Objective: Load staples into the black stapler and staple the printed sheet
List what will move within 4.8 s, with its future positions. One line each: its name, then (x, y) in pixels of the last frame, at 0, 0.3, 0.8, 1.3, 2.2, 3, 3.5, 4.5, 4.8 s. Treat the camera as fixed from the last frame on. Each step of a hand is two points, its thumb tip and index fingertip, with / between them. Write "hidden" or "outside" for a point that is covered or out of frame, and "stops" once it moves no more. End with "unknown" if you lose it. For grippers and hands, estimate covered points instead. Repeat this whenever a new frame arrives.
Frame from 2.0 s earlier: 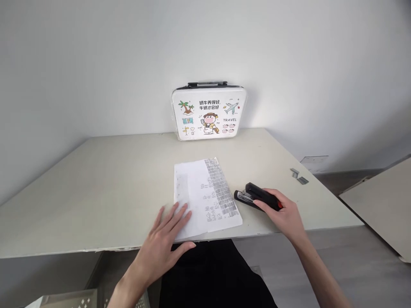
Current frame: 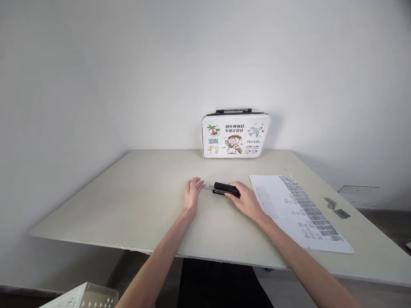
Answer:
black stapler: (226, 189) (216, 191) (221, 186) (223, 184) (199, 171) (203, 169) stops
small leftover staple pieces: hidden hidden (195, 189) (195, 190) (195, 192) (291, 198) hidden hidden hidden
left hand: (194, 179)/(199, 180) (196, 182)/(206, 182) (196, 181)/(199, 181) (210, 188)/(210, 182) (189, 183)/(194, 180) (196, 180)/(200, 181) (198, 178)/(201, 180) stops
right hand: (227, 194)/(227, 189) (227, 195)/(215, 195) (234, 191)/(219, 186) (235, 191)/(223, 182) (203, 175)/(201, 171) (290, 200)/(292, 195) (332, 209)/(345, 202) (327, 201)/(336, 203) (325, 200)/(331, 201)

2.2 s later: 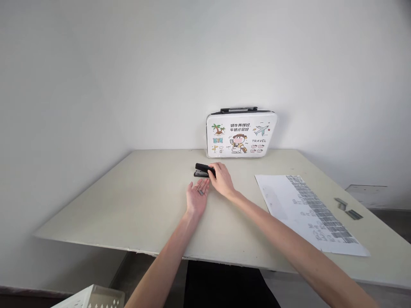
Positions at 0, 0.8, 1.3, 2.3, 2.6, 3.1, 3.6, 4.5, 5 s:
bunch of loose staple strips: (347, 210) (347, 210) (347, 210) (354, 204) (354, 203) (355, 200) (356, 197) (250, 201) (238, 205)
small leftover staple pieces: (201, 191) (302, 197) hidden hidden hidden hidden hidden hidden hidden
left hand: (194, 182)/(200, 179) (202, 179)/(206, 180) (204, 177)/(208, 179) (205, 178)/(208, 179) (206, 177)/(209, 179) (205, 177)/(208, 179) (204, 177)/(209, 179) (244, 192)/(243, 194) (236, 194)/(237, 190)
right hand: (209, 173)/(207, 169) (302, 199)/(303, 195) (345, 208)/(358, 201) (339, 200)/(348, 202) (336, 199)/(342, 200) (335, 201)/(341, 203) (349, 182)/(346, 195) (252, 187)/(249, 190) (249, 203)/(243, 199)

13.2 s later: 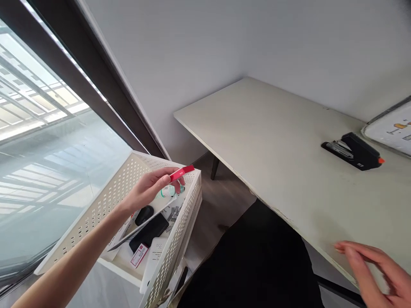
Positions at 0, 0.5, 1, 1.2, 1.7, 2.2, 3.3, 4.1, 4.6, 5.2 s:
red and white staple box: (182, 173) (299, 201) (360, 216) (374, 220) (383, 226) (401, 227) (407, 226) outside outside (409, 242)
left hand: (171, 176)/(184, 180) (292, 216)/(296, 187) (366, 239)/(371, 206) (375, 239)/(376, 207) (392, 243)/outside (371, 220)/(402, 215) (389, 200)/(389, 192) outside outside (401, 250)/outside

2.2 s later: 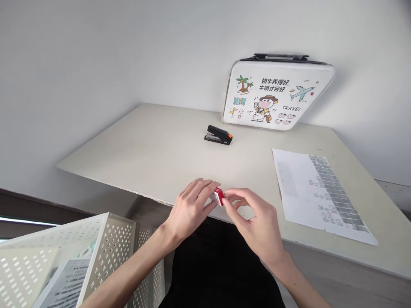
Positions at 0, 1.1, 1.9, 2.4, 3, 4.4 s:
red and white staple box: (219, 197) (216, 196) (229, 226) (226, 208) (237, 199) (235, 191)
left hand: (215, 198)/(221, 186) (207, 183)/(216, 174) (242, 236)/(244, 212) (239, 215)/(239, 207) (239, 205)/(241, 196) (237, 198)/(237, 189)
right hand: (227, 200)/(223, 198) (228, 212)/(222, 199) (241, 239)/(238, 240) (237, 227)/(238, 216) (242, 192)/(241, 201) (243, 193)/(243, 189)

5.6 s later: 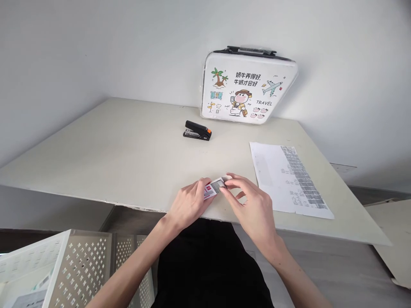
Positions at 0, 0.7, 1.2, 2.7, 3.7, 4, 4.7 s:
silver staple strip: hidden hidden (219, 184) (245, 191) (230, 159) stops
short staple strip: hidden hidden hidden hidden hidden (219, 180) (235, 170)
right hand: (225, 187)/(224, 188) (223, 187)/(224, 188) (223, 187)/(224, 188) (246, 197)/(247, 195) (232, 165)/(231, 164) (219, 185)/(219, 184) (233, 176)/(235, 179)

